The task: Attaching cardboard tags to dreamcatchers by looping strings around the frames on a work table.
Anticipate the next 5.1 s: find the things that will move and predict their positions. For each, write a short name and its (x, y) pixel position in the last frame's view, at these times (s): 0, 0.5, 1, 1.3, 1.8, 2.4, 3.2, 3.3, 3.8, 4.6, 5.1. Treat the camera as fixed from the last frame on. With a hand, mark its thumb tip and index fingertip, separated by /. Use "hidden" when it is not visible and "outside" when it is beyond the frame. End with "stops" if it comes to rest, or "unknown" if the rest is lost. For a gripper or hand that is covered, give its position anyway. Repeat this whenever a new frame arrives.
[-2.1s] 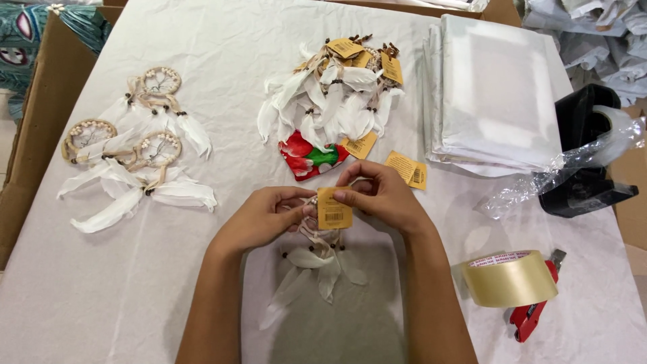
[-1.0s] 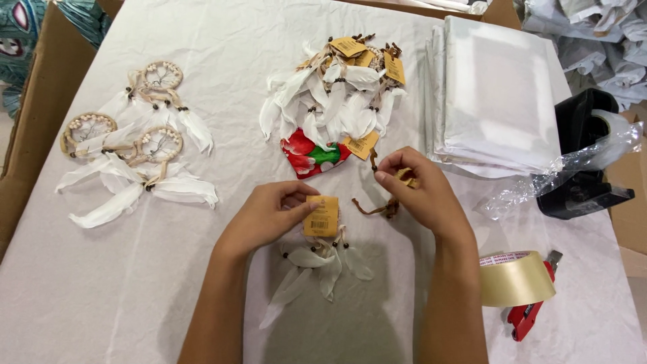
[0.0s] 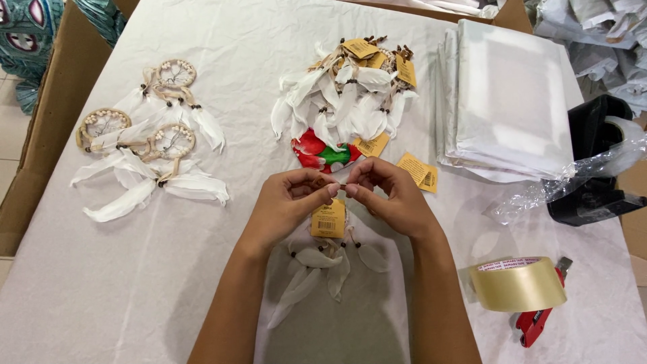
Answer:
brown beaded string: (339, 186) (342, 178) (343, 166) (344, 168) (337, 193) (325, 183) (329, 170) (338, 183) (347, 189) (334, 213) (337, 200)
left hand: (339, 191)/(335, 181) (324, 181)/(322, 169) (314, 169)/(313, 161) (315, 168)/(315, 158) (331, 175)/(336, 180) (324, 178)/(320, 178) (314, 169)/(311, 170) (337, 177)/(334, 174) (323, 215)/(312, 192) (331, 229)/(314, 196) (331, 222)/(319, 194)
right hand: (345, 193)/(346, 183) (361, 179)/(361, 172) (375, 173)/(372, 158) (376, 172)/(370, 159) (331, 184)/(328, 172) (328, 185)/(324, 177) (341, 182)/(342, 163) (330, 189)/(323, 167) (346, 192)/(340, 185) (339, 218)/(335, 214) (341, 216)/(336, 213)

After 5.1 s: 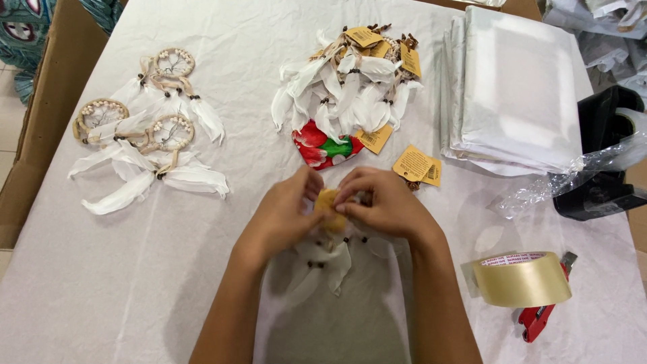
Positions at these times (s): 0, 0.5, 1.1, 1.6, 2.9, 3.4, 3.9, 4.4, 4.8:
white feather dreamcatcher: (328, 246) (331, 230) (328, 226) (326, 227) (329, 224) stops
yellow cardboard tag: (331, 209) (333, 189) (332, 192) (329, 193) (335, 188) (336, 187) (335, 187) (336, 190) (340, 191)
brown beaded string: (339, 193) (342, 179) (341, 181) (335, 179) (334, 176) (339, 174) hidden hidden hidden
left hand: (332, 215)/(320, 187) (327, 194)/(329, 171) (323, 172)/(326, 171) (330, 184)/(330, 172) (332, 179)/(331, 163) (335, 184)/(332, 166) (336, 185)/(333, 169) (337, 191)/(336, 174) (325, 176)/(333, 168)
right hand: (343, 209)/(337, 206) (344, 186)/(342, 181) (350, 188)/(344, 187) (342, 186)/(339, 185) (338, 176)/(336, 170) (345, 176)/(345, 168) (343, 178)/(345, 160) (339, 175)/(343, 162) (340, 178)/(336, 165)

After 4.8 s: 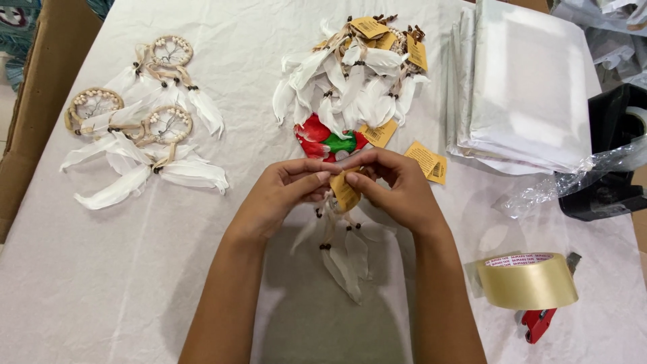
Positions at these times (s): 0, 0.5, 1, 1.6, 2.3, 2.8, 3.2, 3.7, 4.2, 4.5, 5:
white feather dreamcatcher: (337, 226) (335, 227) (337, 227) (335, 225) (331, 215) (323, 209) (323, 207) (319, 206) (321, 207) stops
yellow cardboard tag: (345, 191) (346, 196) (343, 194) (335, 189) (333, 176) (327, 178) (336, 182) (329, 180) (330, 180) stops
brown beaded string: hidden hidden hidden (340, 176) (330, 169) (322, 165) (326, 167) (329, 166) (333, 166) (335, 166) (330, 173)
left hand: (329, 174)/(337, 166) (338, 191)/(337, 177) (344, 187)/(334, 176) (331, 178)/(335, 171) (316, 172)/(323, 165) (311, 160)/(313, 155) (311, 157)/(313, 151) (314, 150)/(324, 144) (337, 170)/(328, 149) (327, 157)/(321, 147) (323, 154)/(328, 146)
right hand: (344, 177)/(340, 163) (344, 185)/(343, 172) (339, 183)/(337, 169) (346, 179)/(346, 167) (343, 177)/(341, 150) (343, 176)/(340, 151) (344, 173)/(342, 151) (350, 169)/(348, 161) (343, 170)/(344, 159) (345, 168)/(352, 147) (342, 175)/(346, 164)

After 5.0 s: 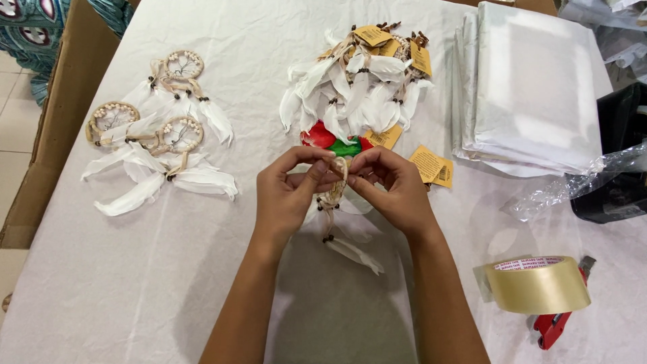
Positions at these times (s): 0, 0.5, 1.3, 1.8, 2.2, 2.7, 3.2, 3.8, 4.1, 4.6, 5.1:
white feather dreamcatcher: (331, 212) (334, 208) (333, 210) (330, 209) (326, 209) (327, 215) (324, 218) (328, 217) (328, 217) (332, 229) (322, 231)
yellow cardboard tag: (340, 183) (338, 176) (333, 182) (335, 183) (331, 179) (327, 187) (326, 193) (331, 191) (330, 192) (335, 195) (340, 213)
brown beaded string: (335, 177) (342, 167) (337, 170) (338, 166) (339, 162) (333, 163) (331, 171) (338, 168) (339, 166) (329, 171) (328, 176)
left hand: (327, 159)/(332, 152) (326, 158)/(328, 147) (323, 157)/(324, 162) (323, 160)/(327, 153) (334, 166)/(324, 136) (334, 170)/(330, 131) (319, 158)/(340, 136) (340, 173)/(336, 146) (336, 168)/(328, 147) (322, 160)/(309, 141) (326, 169)/(317, 150)
right hand: (346, 179)/(350, 169) (350, 176)/(353, 161) (336, 176)/(346, 164) (341, 174)/(349, 152) (344, 168)/(354, 154) (337, 171)/(354, 139) (335, 177)/(346, 149) (336, 176)/(347, 158) (333, 185)/(333, 157) (326, 192)/(324, 168) (341, 177)/(326, 181)

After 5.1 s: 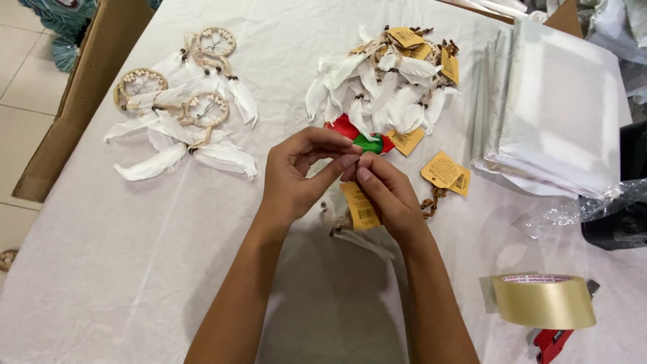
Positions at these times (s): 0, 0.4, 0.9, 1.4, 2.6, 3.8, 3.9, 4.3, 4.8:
white feather dreamcatcher: (342, 220) (354, 229) (350, 221) (358, 214) (358, 221) (357, 206) (357, 206) stops
yellow cardboard tag: (360, 205) (356, 201) (345, 191) (342, 186) (354, 187) (353, 175) (357, 171) (358, 172) (364, 170)
brown beaded string: (355, 167) (342, 159) (328, 152) (355, 161) (350, 158) (345, 143) (348, 140) (350, 147) (353, 147)
left hand: (356, 159)/(350, 138) (333, 140)/(322, 119) (313, 126)/(298, 110) (354, 158)/(343, 134) (363, 154)/(353, 149) (350, 136)/(347, 137) (355, 137)/(349, 133) (354, 144)/(347, 140) (358, 145)/(354, 146)
right hand: (366, 170)/(349, 173) (345, 186)/(334, 178) (343, 199)/(343, 168) (348, 181)/(343, 184) (345, 183)/(360, 157) (352, 174)/(359, 176) (357, 170)/(363, 171) (356, 171)/(366, 173) (379, 153)/(382, 138)

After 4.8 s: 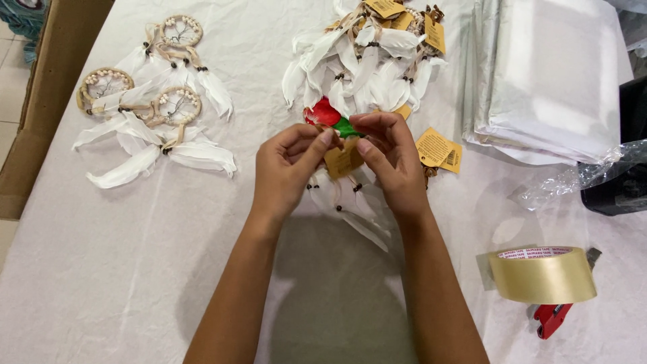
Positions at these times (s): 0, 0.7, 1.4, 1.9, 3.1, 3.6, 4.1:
white feather dreamcatcher: (341, 192) (340, 193) (338, 199) (341, 191) (394, 153) (400, 50) (397, 61)
yellow cardboard tag: (344, 159) (342, 156) (334, 168) (350, 152) (446, 105) outside (420, 14)
brown beaded string: (330, 134) (324, 131) (299, 132) (304, 129) (452, 78) outside hidden
left hand: (334, 133)/(331, 134) (323, 122)/(325, 122) (279, 115)/(285, 112) (277, 121)/(278, 107) (362, 190)/(355, 213) (298, 115)/(312, 130) (272, 113)/(278, 139)
right hand: (357, 139)/(361, 122) (337, 160)/(339, 135) (333, 174)/(334, 153) (358, 147)/(360, 135) (446, 125)/(456, 118) (464, 8)/(457, 16) (435, 146)/(458, 141)

